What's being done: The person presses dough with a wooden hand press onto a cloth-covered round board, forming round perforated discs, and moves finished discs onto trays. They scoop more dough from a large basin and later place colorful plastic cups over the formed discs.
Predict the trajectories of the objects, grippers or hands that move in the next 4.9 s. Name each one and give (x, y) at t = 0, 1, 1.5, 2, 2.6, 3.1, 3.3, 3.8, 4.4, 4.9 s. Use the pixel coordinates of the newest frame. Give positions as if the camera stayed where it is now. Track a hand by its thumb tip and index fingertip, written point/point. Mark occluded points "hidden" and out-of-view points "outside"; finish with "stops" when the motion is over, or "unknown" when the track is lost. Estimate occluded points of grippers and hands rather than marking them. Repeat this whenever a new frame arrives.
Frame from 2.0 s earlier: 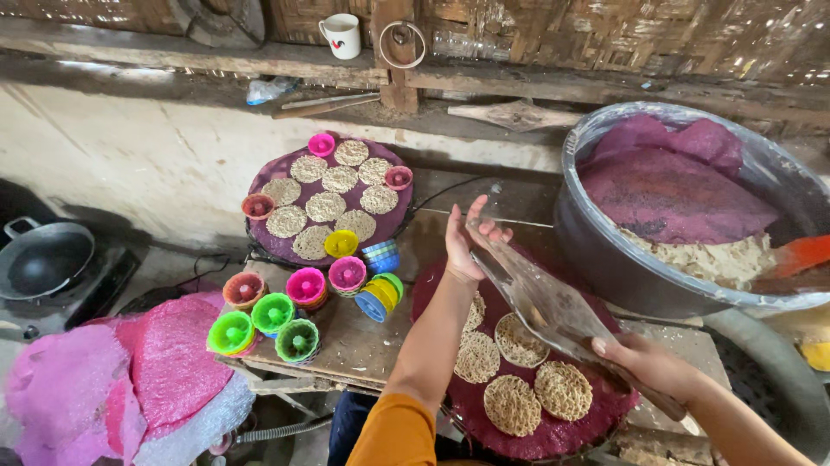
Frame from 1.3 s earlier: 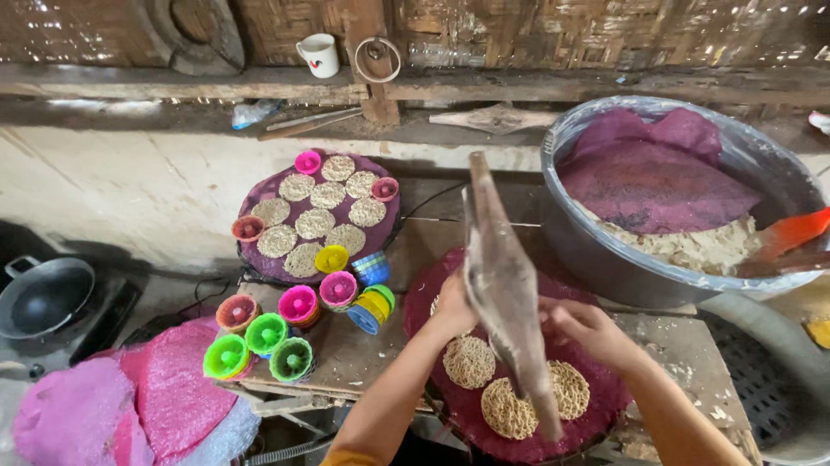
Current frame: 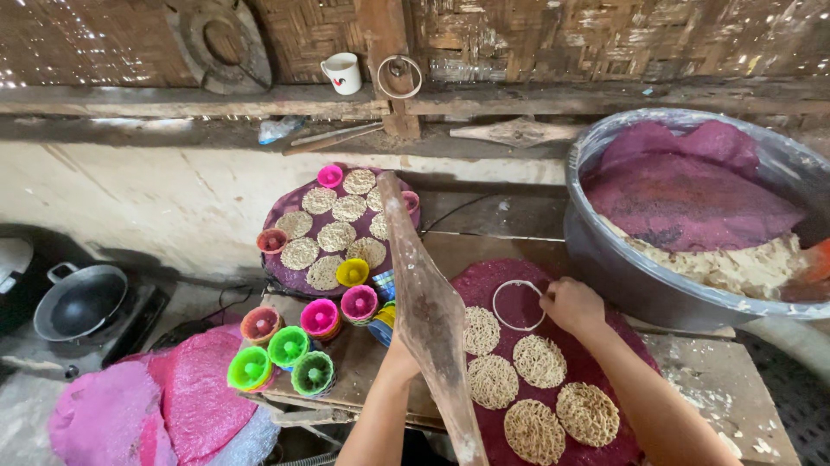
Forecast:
wooden press half with plunger: (428, 317) (551, 273) (560, 272) (534, 264) (534, 282) (551, 286) (568, 256) (373, 346) (340, 367) (338, 366)
wooden press half with dough barrel: (431, 334) (523, 292) (540, 288) (524, 277) (526, 294) (537, 297) (550, 270) (400, 357) (366, 372) (363, 372)
left hand: (459, 328)/(446, 293) (425, 185)/(473, 162) (442, 176)/(477, 157) (431, 167)/(462, 151) (434, 187)/(467, 181) (441, 184)/(485, 177) (511, 238)/(530, 216) (403, 324)/(394, 303) (363, 337)/(346, 311) (356, 342)/(329, 309)
right hand: (528, 292)/(539, 292) (600, 293)/(562, 339) (588, 278)/(583, 334) (560, 269)/(562, 311) (562, 296)/(566, 331) (585, 302)/(591, 346) (597, 279)/(585, 316) (531, 291)/(541, 291) stops

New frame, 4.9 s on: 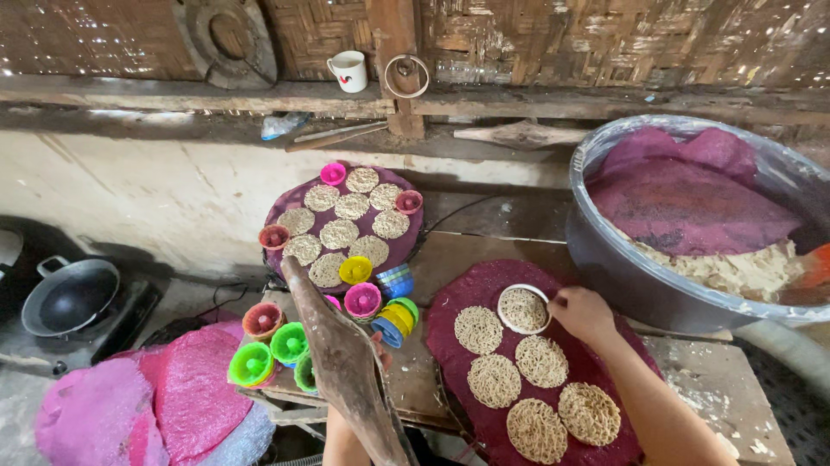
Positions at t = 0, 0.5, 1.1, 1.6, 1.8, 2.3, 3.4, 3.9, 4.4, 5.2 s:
wooden press half with plunger: (342, 362) (361, 361) (357, 370) (367, 377) (370, 383) (379, 402) (610, 262) outside (597, 313) (563, 320)
wooden press half with dough barrel: (368, 369) (387, 371) (382, 380) (391, 388) (392, 395) (404, 413) (548, 331) (510, 322) (424, 319) (398, 322)
thin white ring mold: (524, 308) (603, 332) (662, 364) (662, 364) (662, 364) (605, 404) (577, 445) (577, 445) (575, 437) (573, 432)
round tray covered with maroon cloth: (542, 366) (542, 366) (542, 376) (545, 383) (537, 383) (523, 321) stops
left hand: (362, 338)/(335, 305) (380, 318)/(328, 269) (387, 333)/(331, 294) (401, 358)/(369, 318) (409, 369)/(383, 328) (420, 389)/(402, 351) (593, 344)/(575, 329) (528, 345)/(533, 309) (476, 324)/(461, 308) (447, 324)/(432, 310)
right hand: (534, 293)/(546, 293) (606, 326)/(615, 324) (635, 335)/(658, 324) (649, 411)/(664, 394) (635, 447)/(658, 435) (584, 439)/(586, 417) (594, 362)/(610, 314) outside outside/(596, 363) (600, 419)/(616, 355)

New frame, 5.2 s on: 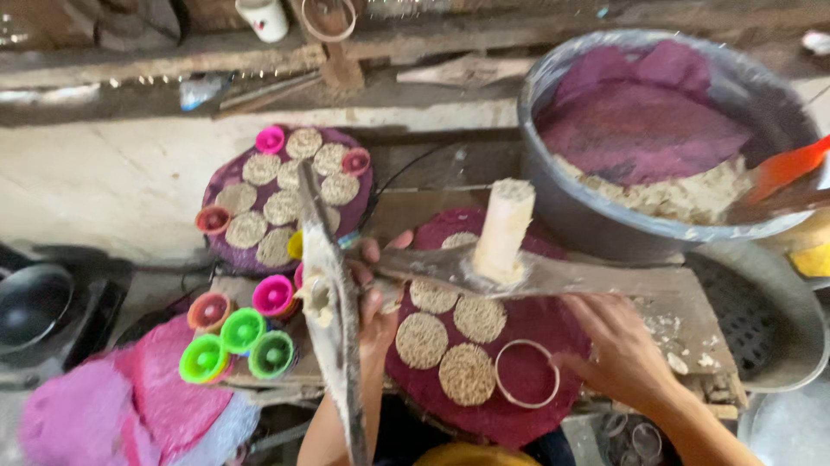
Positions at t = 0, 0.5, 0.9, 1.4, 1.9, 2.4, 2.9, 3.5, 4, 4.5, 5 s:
wooden press half with plunger: (499, 272) (492, 281) (513, 259) (529, 264) (522, 271) (535, 263) (543, 275) (610, 312) (588, 314) (609, 328) (591, 329)
wooden press half with dough barrel: (327, 298) (335, 256) (371, 215) (381, 225) (377, 239) (390, 228) (406, 235) (558, 255) (529, 253) (558, 271) (507, 270)
wooden dough spatula: (782, 205) (783, 192) (792, 157) (706, 179) (751, 183) (739, 195) (736, 173) (732, 192) (686, 220) (692, 247) (665, 206)
left hand: (381, 293)/(363, 279) (381, 256)/(379, 242) (408, 238)/(419, 222) (431, 248)/(427, 225) (428, 252)/(421, 236) (428, 237)/(432, 220) (457, 246)/(447, 226) (585, 269)/(574, 224) (551, 239)/(549, 226) (591, 286)/(568, 246) (546, 285)/(553, 229)
right hand: (552, 357)/(564, 294) (736, 205)/(763, 196) (781, 168)/(824, 151) (702, 180)/(718, 174) (710, 193)/(749, 189) (694, 204)/(724, 200) (744, 176)/(758, 178) (746, 205)/(716, 177) (755, 230)/(684, 202) (643, 277)/(632, 267) (691, 214)/(709, 187)

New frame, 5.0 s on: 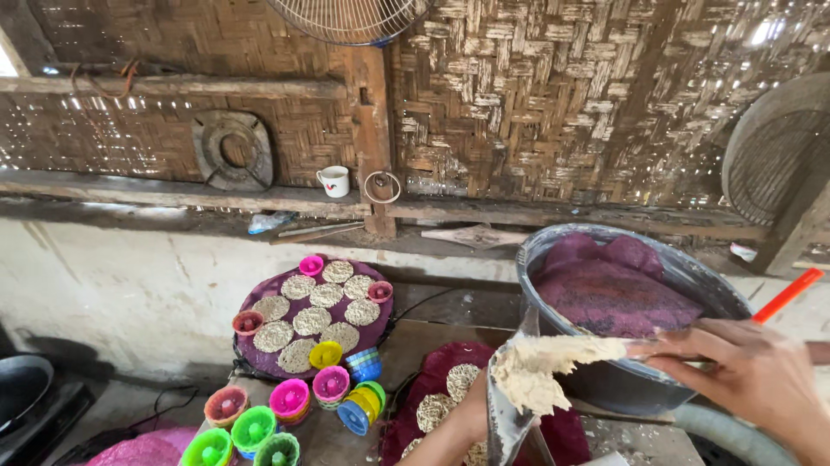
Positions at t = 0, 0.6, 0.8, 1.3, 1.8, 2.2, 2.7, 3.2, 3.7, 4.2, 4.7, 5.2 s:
wooden press half with plunger: (590, 461) outside outside outside outside outside outside outside outside outside outside outside
wooden press half with dough barrel: (512, 395) (516, 390) (550, 408) (540, 411) (552, 419) (516, 400) (513, 397) (556, 428) (553, 408) (553, 410) (571, 419) (546, 407)
wooden dough spatula: (635, 348) (653, 377) (665, 381) (636, 396) (635, 391) (653, 360) (650, 391) (640, 401) (646, 382) (628, 421) (620, 403) (632, 414)
left hand: (547, 411)/(550, 362) (533, 388)/(536, 369) (567, 415)/(552, 384) (563, 413)/(563, 390) (573, 407)/(576, 395) (540, 398)/(545, 389) (534, 388)/(542, 376) (575, 440)/(566, 413) (565, 405)/(565, 382) (571, 409)/(572, 389) (585, 420)/(579, 390) (570, 414)/(572, 395)
right hand: (658, 359)/(667, 339) (684, 390)/(672, 373) (688, 384)/(703, 382) (652, 417)/(615, 386) (623, 411)/(615, 390) (680, 379)/(667, 358) (679, 410)/(661, 382) (626, 411)/(656, 403) (684, 421)/(683, 399) (650, 439)/(658, 427) (639, 428)/(655, 418) (654, 439)/(674, 432)

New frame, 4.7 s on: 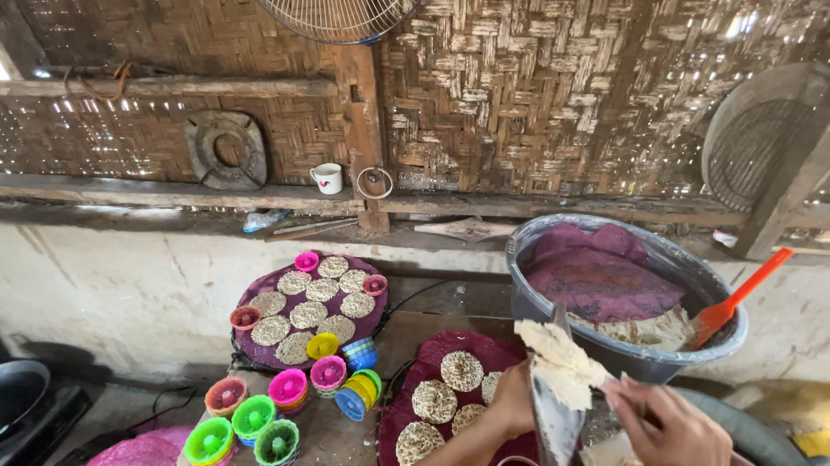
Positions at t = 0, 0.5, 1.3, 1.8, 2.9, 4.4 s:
wooden press half with plunger: (600, 453) (592, 459) (514, 417) (560, 395) hidden (585, 445)
wooden press half with dough barrel: (558, 395) (533, 383) (396, 342) (464, 427) (493, 445) (555, 461)
wooden dough spatula: (603, 378) (614, 388) (686, 346) stops
left hand: (570, 395)/(565, 368) (556, 388)/(557, 372) (442, 366)/(438, 337) (479, 449)/(487, 406) (434, 369)/(471, 291) (452, 316)/(486, 325)
right hand: (620, 400)/(635, 390) (634, 410)/(653, 403) (550, 392)/(547, 352) (552, 450)/(566, 367) unknown

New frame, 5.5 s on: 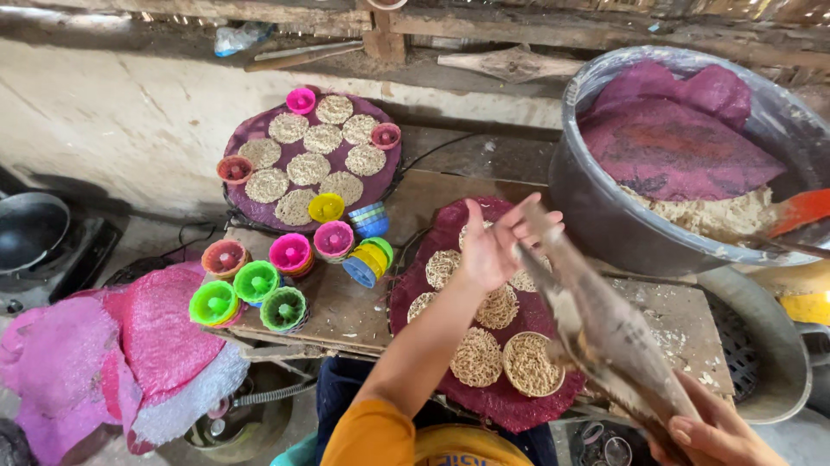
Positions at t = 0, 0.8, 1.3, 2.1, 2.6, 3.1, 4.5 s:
wooden press half with plunger: (616, 334) (387, 338) (398, 345) (400, 343) (400, 344) stops
wooden press half with dough barrel: (577, 337) (419, 351) (431, 358) (434, 356) (434, 357) (436, 357) (439, 352)
left hand: (488, 215)/(546, 218) (392, 307)/(415, 285) (394, 306)/(422, 284) (383, 299)/(413, 273) (388, 300)/(420, 274) (394, 300)/(427, 276) (395, 299)/(430, 275)
right hand: (669, 415)/(647, 369) (535, 403)/(504, 378) (535, 398)/(518, 379) (535, 378)/(525, 371) (559, 397)/(530, 386) (555, 393)/(523, 378) (560, 346)/(567, 304)

